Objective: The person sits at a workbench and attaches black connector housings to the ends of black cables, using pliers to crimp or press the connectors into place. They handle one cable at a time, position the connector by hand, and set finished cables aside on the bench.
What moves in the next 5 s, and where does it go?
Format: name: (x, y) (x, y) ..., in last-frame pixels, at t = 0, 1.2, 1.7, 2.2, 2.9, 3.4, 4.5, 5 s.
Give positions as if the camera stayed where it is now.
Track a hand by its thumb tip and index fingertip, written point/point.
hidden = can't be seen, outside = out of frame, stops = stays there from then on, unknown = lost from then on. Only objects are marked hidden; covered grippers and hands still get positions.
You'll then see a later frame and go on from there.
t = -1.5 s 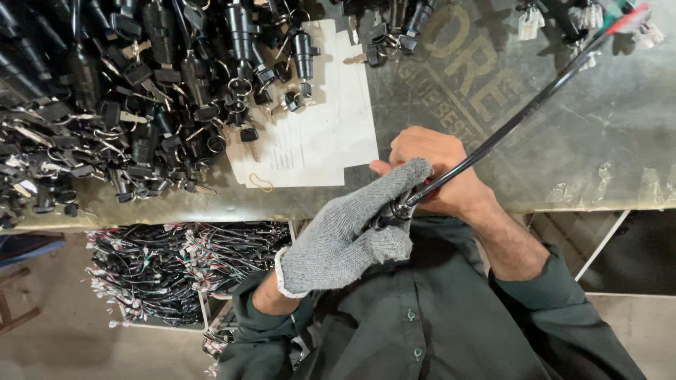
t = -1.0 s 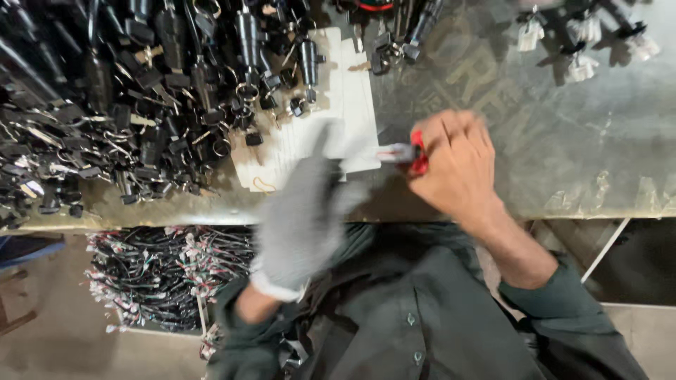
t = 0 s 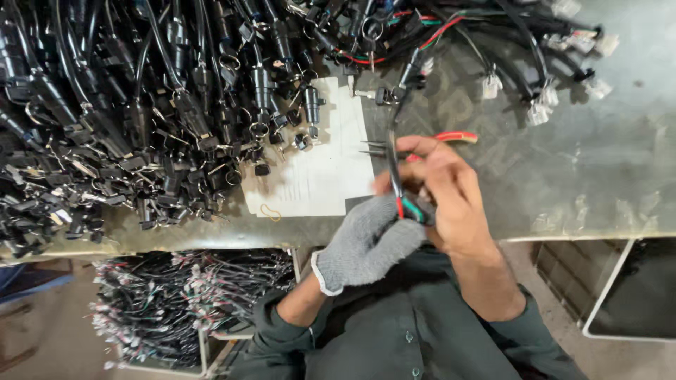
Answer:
black key-switch cable: (395, 174) (432, 184) (419, 163) (452, 184) (299, 186) (281, 220) (280, 177) (289, 243)
left hand: (407, 230)/(412, 221) (407, 194)/(424, 191) (394, 183)/(414, 194) (417, 207)/(436, 213) (373, 193)/(368, 176) (389, 216)/(373, 201) (396, 220)/(380, 182) (388, 257)/(394, 232)
right hand: (432, 145)/(411, 134) (452, 171)/(430, 172) (478, 110)/(456, 96) (561, 86)/(544, 96) (390, 196)/(389, 157) (414, 204)/(391, 178) (401, 208)/(389, 205) (394, 248)/(369, 244)

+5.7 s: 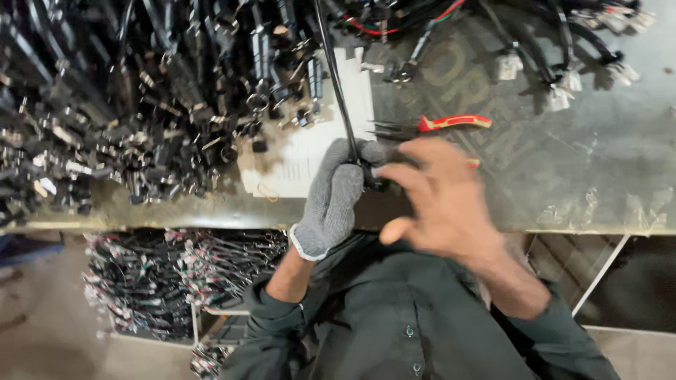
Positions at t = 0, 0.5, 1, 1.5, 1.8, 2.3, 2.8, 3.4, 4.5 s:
red and yellow needle-nose pliers: (428, 129) (479, 140) (422, 172) (413, 183) (408, 192) (411, 192) (424, 192) (412, 195) (427, 111)
black key-switch cable: (338, 90) (452, 110) (448, 113) (440, 117) (449, 136) (416, 113) (448, 104) (475, 167) hidden
left hand: (355, 165)/(368, 147) (379, 198)/(401, 179) (362, 200)/(372, 159) (356, 204)/(365, 177) (365, 224)/(373, 174) (392, 225)/(367, 162) (382, 207)/(379, 159) (392, 248)/(409, 186) (333, 142)/(298, 79)
right hand: (383, 233)/(396, 172) (435, 170)/(443, 154) (422, 171)/(401, 140) (409, 185)/(405, 166) (377, 186)/(410, 179) (398, 200)/(408, 177) (420, 194)/(431, 180) (369, 194)/(405, 187) unknown

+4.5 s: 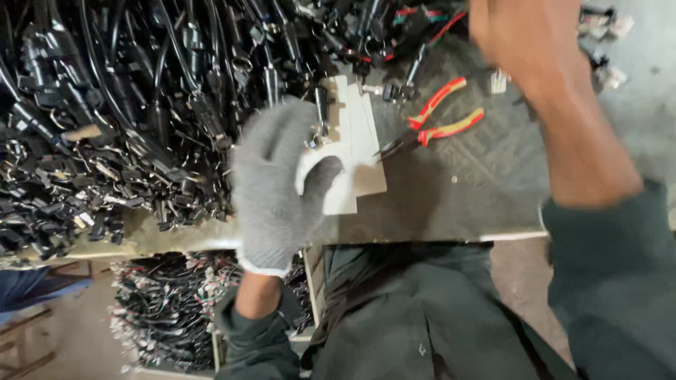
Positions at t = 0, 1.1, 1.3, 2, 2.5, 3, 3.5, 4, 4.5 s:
black key-switch cable: hidden (359, 219) (346, 214) (468, 240) (344, 139) (275, 188) (345, 120) (368, 113) (352, 124)
left hand: (340, 160)/(306, 106) (319, 202)/(327, 178) (367, 222)/(369, 206) (448, 257)/(434, 222) (366, 189)/(383, 172) (387, 210)/(366, 181) (392, 204)/(356, 139) (392, 198)/(365, 145) (402, 220)/(415, 180)

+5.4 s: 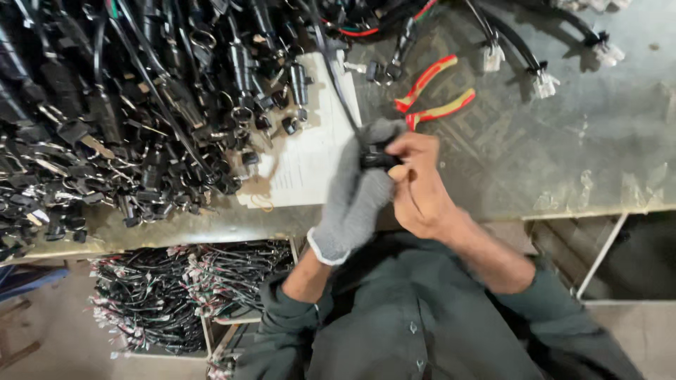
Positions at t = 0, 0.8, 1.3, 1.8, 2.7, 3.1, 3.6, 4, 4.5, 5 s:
red and yellow needle-nose pliers: (417, 108) (414, 171) (411, 176) (420, 191) (418, 206) (421, 200) (408, 162) (425, 128) stops
black key-switch cable: (333, 79) (441, 115) (422, 134) (435, 110) (475, 170) (458, 146) (338, 186) hidden hidden hidden
black key-switch cable: hidden hidden hidden hidden hidden hidden hidden hidden (435, 135) (383, 230)
left hand: (379, 173)/(380, 132) (357, 201)/(379, 166) (392, 240)/(369, 160) (387, 214)/(366, 164) (406, 260)/(410, 185) (405, 238)/(402, 166) (350, 221)/(330, 166) (198, 139)/(100, 109) (418, 200)/(431, 188) (372, 180)/(384, 161)
right hand: (387, 177)/(394, 141) (407, 184)/(407, 165) (388, 182)/(398, 167) (405, 186)/(427, 178) (370, 197)/(399, 188) (393, 191)/(410, 180) (386, 172)/(409, 146) unknown

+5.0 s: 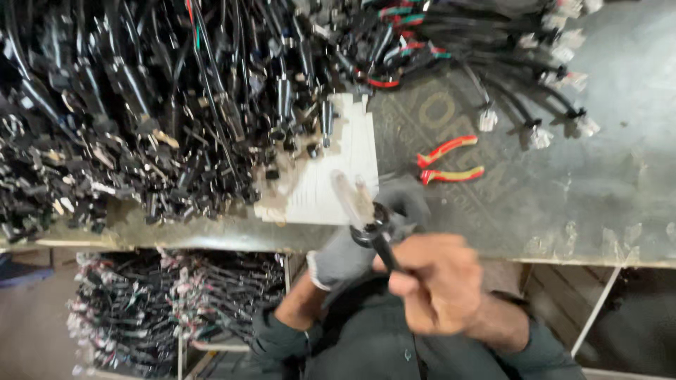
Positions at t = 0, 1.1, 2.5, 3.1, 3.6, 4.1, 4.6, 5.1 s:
red and yellow needle-nose pliers: (431, 167) (431, 167) (431, 167) (431, 167) (431, 167) (412, 213) (409, 209) (413, 218)
black key-switch cable: (386, 253) (475, 225) (305, 209) (308, 185) (315, 125) (447, 152) (410, 151) (434, 151)
left hand: (378, 209)/(390, 193) (413, 247)/(420, 268) (385, 231)/(389, 220) (374, 237)/(385, 231) (335, 202)/(347, 179) (369, 236)/(380, 202) (382, 261)/(365, 193) (397, 247)/(364, 193)
right hand: (376, 268)/(376, 261) (625, 161)/(603, 172) (402, 226)/(389, 217) (377, 239)/(367, 228) (407, 202)/(423, 150) (398, 224)/(398, 206) (387, 213)/(406, 197) (402, 221)/(408, 200)

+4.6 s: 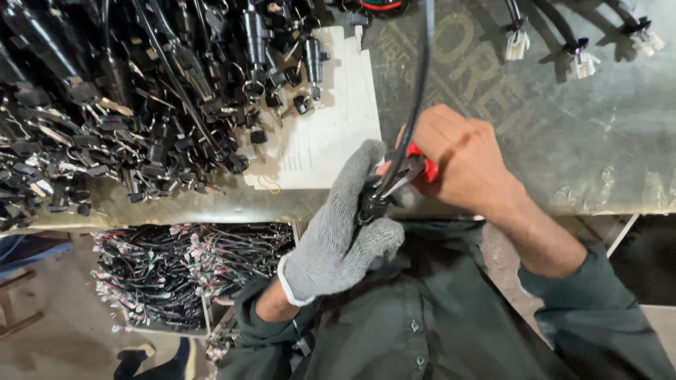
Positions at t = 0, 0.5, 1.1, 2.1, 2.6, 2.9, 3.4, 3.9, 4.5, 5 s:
red and yellow needle-nose pliers: (418, 166) (423, 175) (421, 185) (452, 112) stops
black key-switch cable: (418, 95) (447, 92) (491, 96) hidden hidden hidden hidden hidden hidden hidden
black key-switch cable: hidden hidden hidden hidden hidden outside (445, 159) (476, 123) (353, 190) (550, 298)
left hand: (389, 228)/(366, 151) (406, 209)/(365, 151) (379, 190)/(378, 135) (119, 169)/(1, 143) (379, 159)/(360, 100) (386, 171)/(374, 111) (403, 197)/(369, 153) (394, 203)/(407, 199) (335, 180)/(344, 179) (490, 310)/(508, 289)
right hand: (393, 170)/(414, 150) (410, 177)/(417, 153) (399, 190)/(420, 169) (436, 79)/(466, 37) outside outside (487, 125)/(469, 125) (408, 187)/(413, 187) (378, 216)/(363, 205) outside

